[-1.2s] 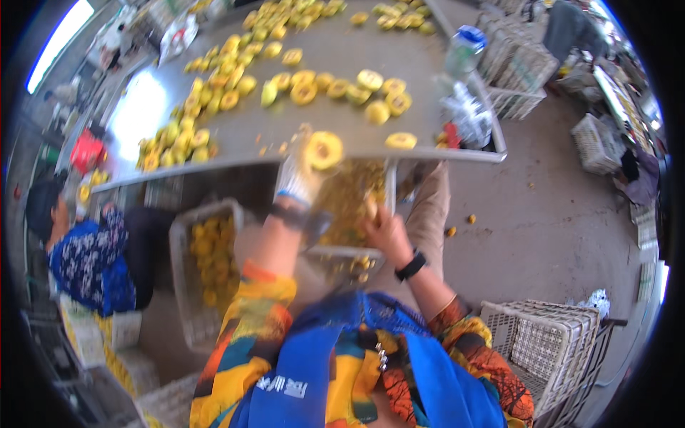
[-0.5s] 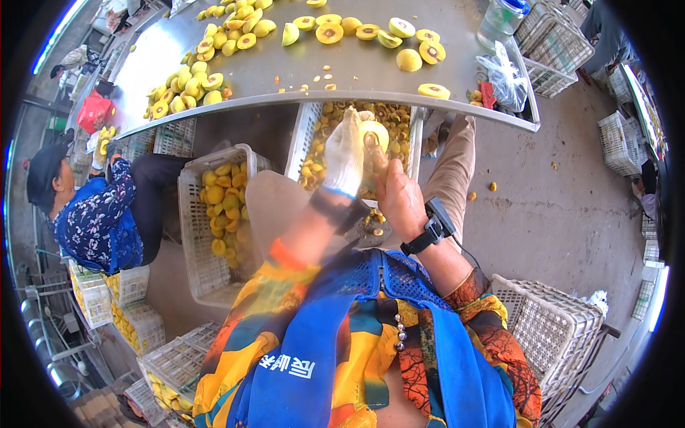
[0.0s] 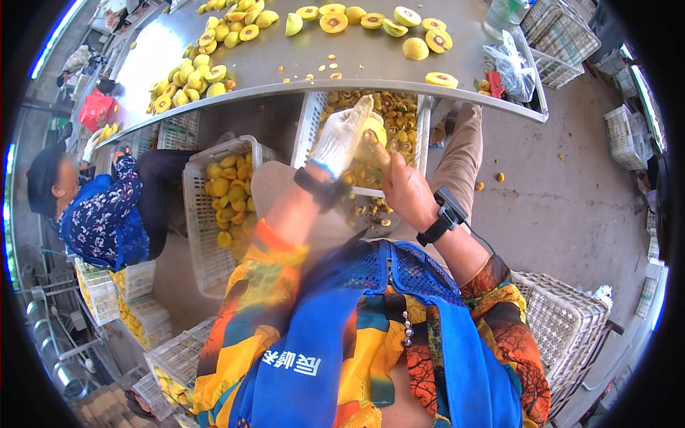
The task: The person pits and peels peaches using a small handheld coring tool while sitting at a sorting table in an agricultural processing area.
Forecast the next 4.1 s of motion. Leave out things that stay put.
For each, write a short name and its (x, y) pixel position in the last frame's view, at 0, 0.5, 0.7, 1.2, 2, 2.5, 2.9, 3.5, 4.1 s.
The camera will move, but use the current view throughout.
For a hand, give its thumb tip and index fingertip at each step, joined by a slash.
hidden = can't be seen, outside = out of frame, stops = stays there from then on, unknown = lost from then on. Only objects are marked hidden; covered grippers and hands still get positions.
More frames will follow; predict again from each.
yellow peach half: (374, 132) (384, 127) (387, 128) (382, 128) (376, 129) (376, 140) (375, 151) (369, 129) (271, 153)
wooden-handled coring tool: (381, 156) (386, 154) (388, 155) (387, 153) (375, 155) (372, 167) (369, 177) (367, 162) (369, 177)
left hand: (369, 98)/(379, 120) (359, 95)/(384, 110) (370, 99)/(388, 111) (380, 125)/(382, 120) (372, 112)/(376, 114) (372, 118)/(376, 127) (374, 125)/(379, 137) (343, 103)/(371, 120) (243, 139)/(274, 140)
right hand: (385, 179)/(395, 171) (383, 177)/(396, 169) (383, 179)/(397, 171) (379, 180)/(382, 166) (371, 178)/(372, 172) (363, 188)/(362, 191) (361, 201)/(360, 199) (359, 185)/(362, 183) (372, 191)/(378, 181)

